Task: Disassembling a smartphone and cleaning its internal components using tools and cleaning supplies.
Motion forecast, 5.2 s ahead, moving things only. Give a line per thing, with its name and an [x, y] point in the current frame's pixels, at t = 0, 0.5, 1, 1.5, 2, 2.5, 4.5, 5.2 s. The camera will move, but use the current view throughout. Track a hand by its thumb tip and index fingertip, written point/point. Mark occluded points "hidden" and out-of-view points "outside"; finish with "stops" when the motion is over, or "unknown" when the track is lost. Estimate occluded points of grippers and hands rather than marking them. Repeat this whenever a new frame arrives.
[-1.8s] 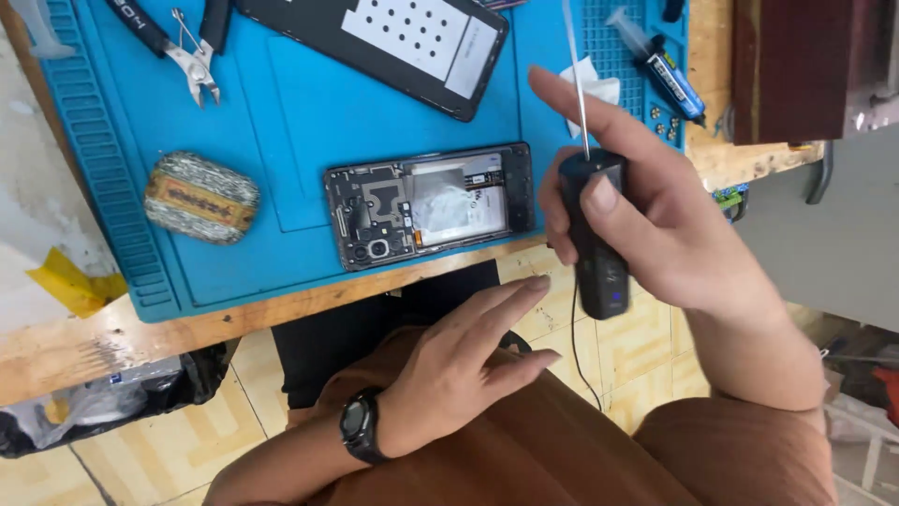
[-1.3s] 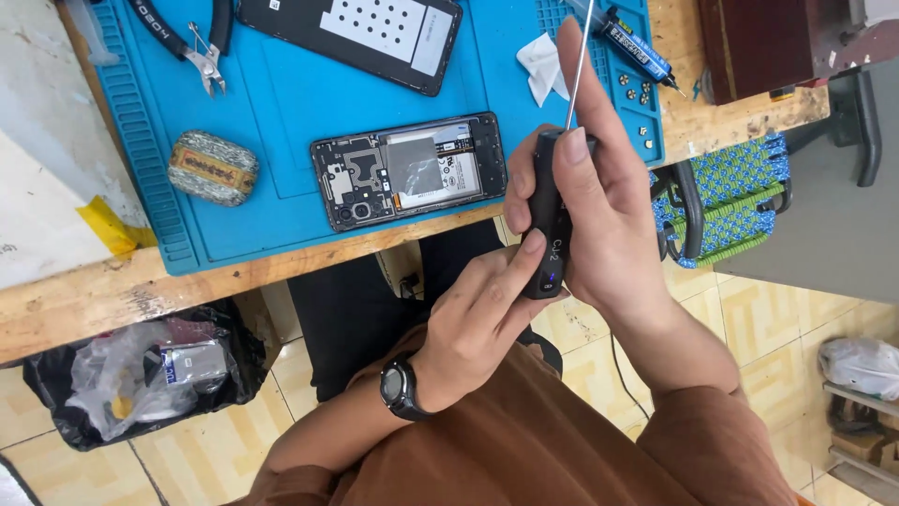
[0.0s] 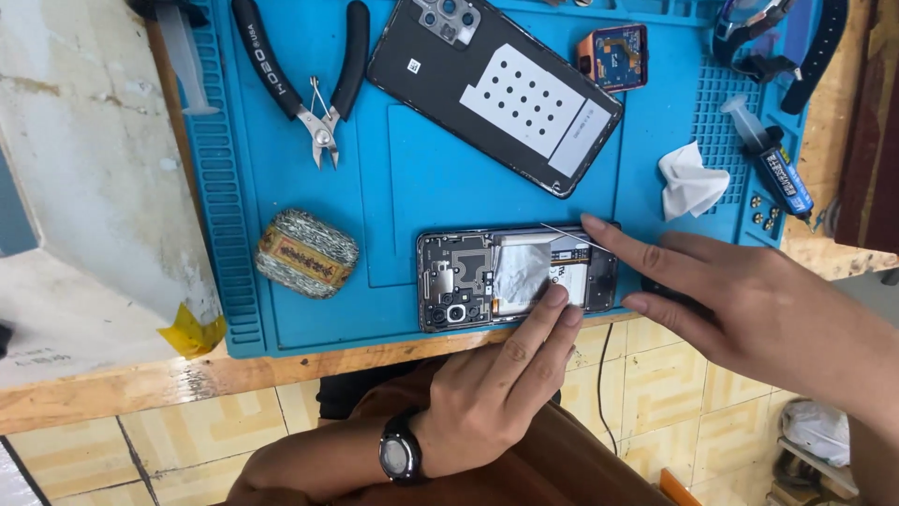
black electric glue remover tool with metal rod: [663, 290] [660, 288] [655, 290] [641, 294] [642, 292] [636, 287] hidden outside
opened smartphone with exposed battery: [517, 277] [517, 274] [520, 274] [524, 274] [523, 268] [523, 268] hidden outside
left hand: [570, 342]/[577, 314] [559, 339]/[576, 311] [555, 339]/[577, 311] [554, 353]/[579, 322] [484, 354]/[478, 349] [507, 347]/[499, 324] unknown
right hand: [636, 314]/[592, 221] [638, 312]/[592, 219] [630, 317]/[583, 224] [624, 322]/[579, 227] [622, 314]/[582, 224] [616, 313]/[572, 220] unknown

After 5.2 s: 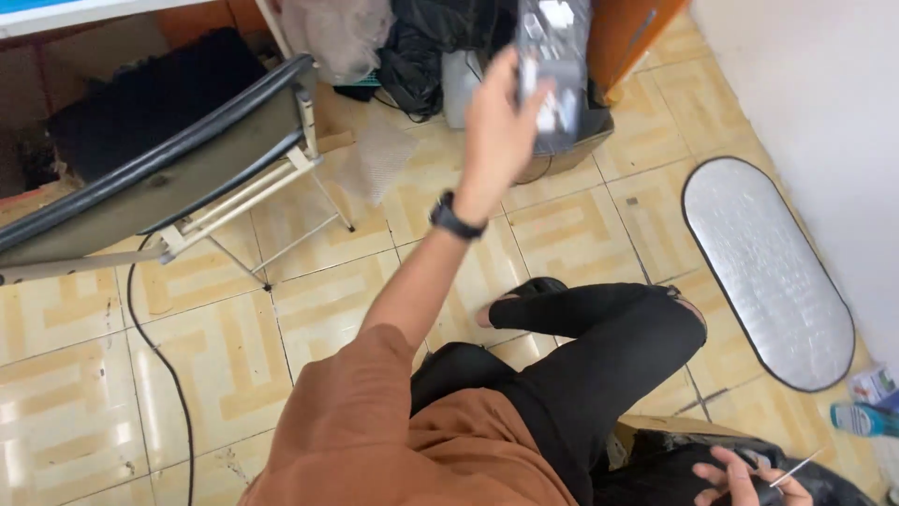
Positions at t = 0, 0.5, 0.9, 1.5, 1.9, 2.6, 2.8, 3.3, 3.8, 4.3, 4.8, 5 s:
black electric glue remover tool with metal rod: [766, 492] [654, 356] [637, 275] [597, 180] [606, 153] [594, 158] [591, 158] [584, 159] [589, 163] [713, 129] [727, 130] [738, 129]
opened smartphone with exposed battery: [552, 67] [431, 9] outside outside stops
black charging cable with yellow-taped plug: hidden hidden hidden hidden outside outside outside outside outside [659, 162] [675, 184] [670, 187]
right hand: [742, 458]/[764, 471] [641, 319]/[654, 320] [611, 252]/[617, 250] [592, 160]/[593, 151] [615, 123]/[605, 137] [603, 128]/[596, 139] [600, 127]/[592, 139] [592, 127]/[585, 137] [599, 132]/[593, 142] [751, 108]/[719, 93] [785, 100]/[747, 76] [805, 97]/[766, 66]

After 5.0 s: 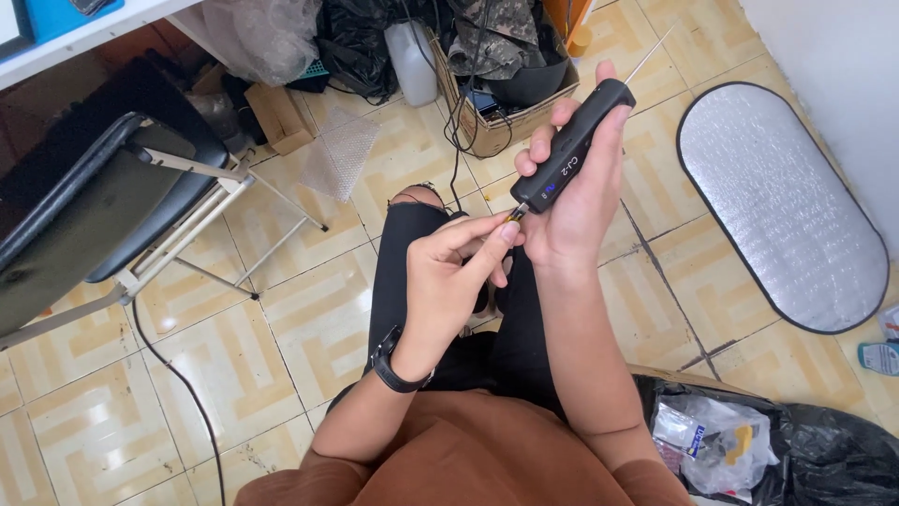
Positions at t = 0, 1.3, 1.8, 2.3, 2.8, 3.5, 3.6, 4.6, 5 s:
black electric glue remover tool with metal rod: [575, 145] [296, 151] [322, 48] [351, 62] [354, 46] [257, 30] [250, 21] [273, 82] [275, 86]
opened smartphone with exposed battery: [93, 6] [93, 6] outside outside outside [261, 77] [254, 76] [268, 76] [280, 87]
black charging cable with yellow-taped plug: [511, 218] [338, 221] [352, 121] [381, 121] [378, 116] [314, 83] [306, 78] hidden hidden
black padded folding chair: [119, 176] [43, 211] [64, 193] stops
left hand: [510, 233]/[516, 217] outside outside outside outside [127, 18]/[213, 2] [122, 19]/[203, 2] [119, 16]/outside [124, 24]/outside
right hand: [624, 111]/[602, 65] [272, 111]/[255, 98] [298, 2]/outside [326, 24]/[311, 11] outside [261, 50]/outside [243, 28]/outside [274, 113]/[225, 57] [279, 111]/[229, 61]

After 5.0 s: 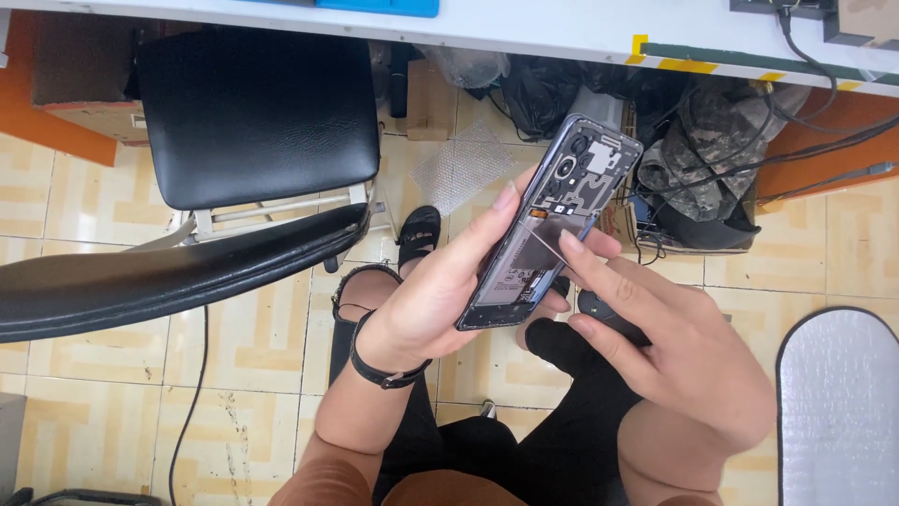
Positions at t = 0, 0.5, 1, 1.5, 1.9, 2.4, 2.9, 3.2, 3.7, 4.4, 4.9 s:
black electric glue remover tool with metal rod: [607, 312] [617, 306] [614, 303] [611, 303] [610, 302] [605, 299] [598, 300] [597, 300] [595, 298] stops
opened smartphone with exposed battery: [548, 225] [550, 229] [550, 228] [546, 229] [546, 227] [543, 224] [539, 219] [537, 216] [533, 215] [532, 214] [526, 207]
left hand: [512, 195]/[586, 168] [515, 199]/[579, 170] [517, 199]/[580, 167] [515, 196]/[581, 166] [518, 196]/[580, 165] [517, 190]/[577, 157] [513, 187]/[581, 164] [513, 183]/[580, 170] [507, 176]/[590, 180] [506, 175]/[585, 178] [499, 169]/[579, 176]
right hand: [580, 323]/[569, 250] [585, 311]/[581, 234] [586, 310]/[581, 233] [581, 310]/[580, 231] [577, 310]/[576, 233] [578, 312]/[569, 238] [569, 314]/[558, 241] [568, 314]/[555, 243] [567, 313]/[555, 238] [566, 315]/[550, 240] [561, 313]/[542, 240]

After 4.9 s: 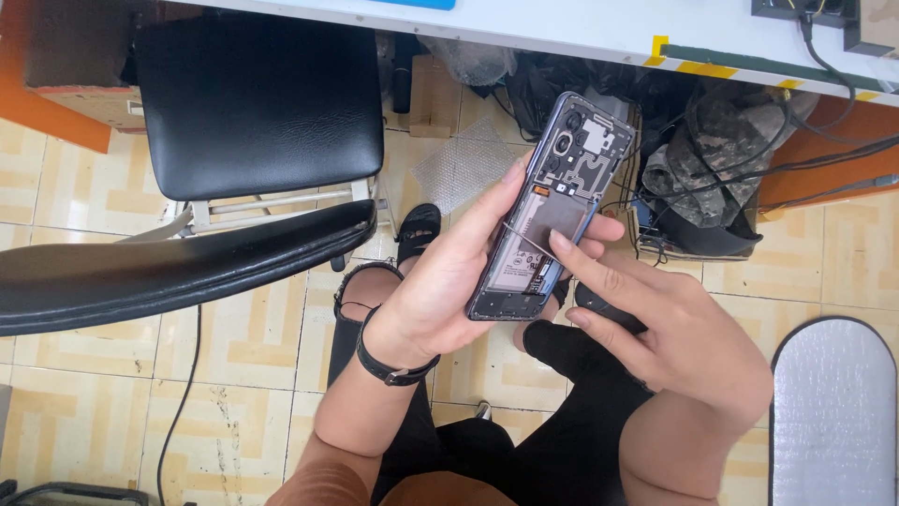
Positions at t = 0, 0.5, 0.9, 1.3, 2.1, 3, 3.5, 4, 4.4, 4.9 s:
black electric glue remover tool with metal rod: [605, 305] [603, 303] [620, 294] [701, 253] [682, 253] [650, 366] [697, 340] [724, 272] [699, 253] [676, 223]
opened smartphone with exposed battery: [548, 208] [547, 211] [550, 204] outside outside outside [442, 5] [442, 5] outside [567, 113]
black charging cable with yellow-taped plug: hidden hidden hidden [715, 351] [739, 350] hidden hidden [715, 339] [707, 331] [657, 319]
left hand: [520, 167]/[600, 177] [521, 169]/[601, 175] [503, 155]/[600, 151] outside outside [567, 395]/[577, 408] [416, 449]/[412, 457] [470, 282]/[494, 225] outside [564, 171]/[490, 58]
right hand: [575, 318]/[558, 242] [571, 317]/[555, 242] [588, 304]/[589, 221] [669, 226]/[678, 137] [643, 257]/[625, 181] [613, 406]/[558, 349] [671, 369]/[605, 315] [695, 261]/[660, 185] [663, 242]/[628, 174] [637, 194]/[677, 89]

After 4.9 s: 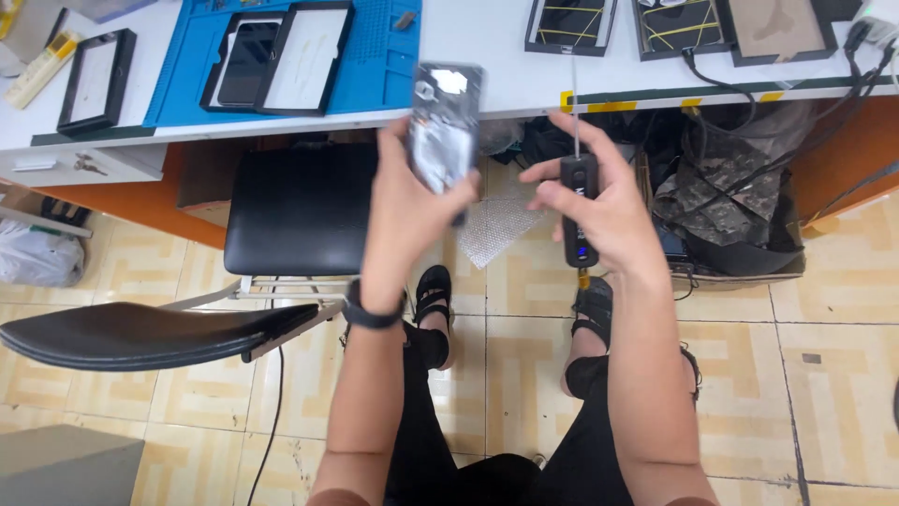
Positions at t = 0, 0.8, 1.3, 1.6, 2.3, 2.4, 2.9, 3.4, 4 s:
black electric glue remover tool with metal rod: [579, 207] [537, 218] [502, 261] stops
opened smartphone with exposed battery: [444, 138] [417, 178] [393, 192] [400, 191] stops
left hand: [475, 179]/[419, 120] [398, 190]/[441, 155] [391, 208]/[434, 173] [395, 206]/[436, 173] [395, 206]/[438, 172] [398, 207]/[438, 173] [391, 201]/[438, 171] stops
right hand: [538, 188]/[552, 114] [514, 226]/[521, 162] [487, 278]/[468, 218] [486, 275]/[467, 216] [484, 277]/[465, 214] stops

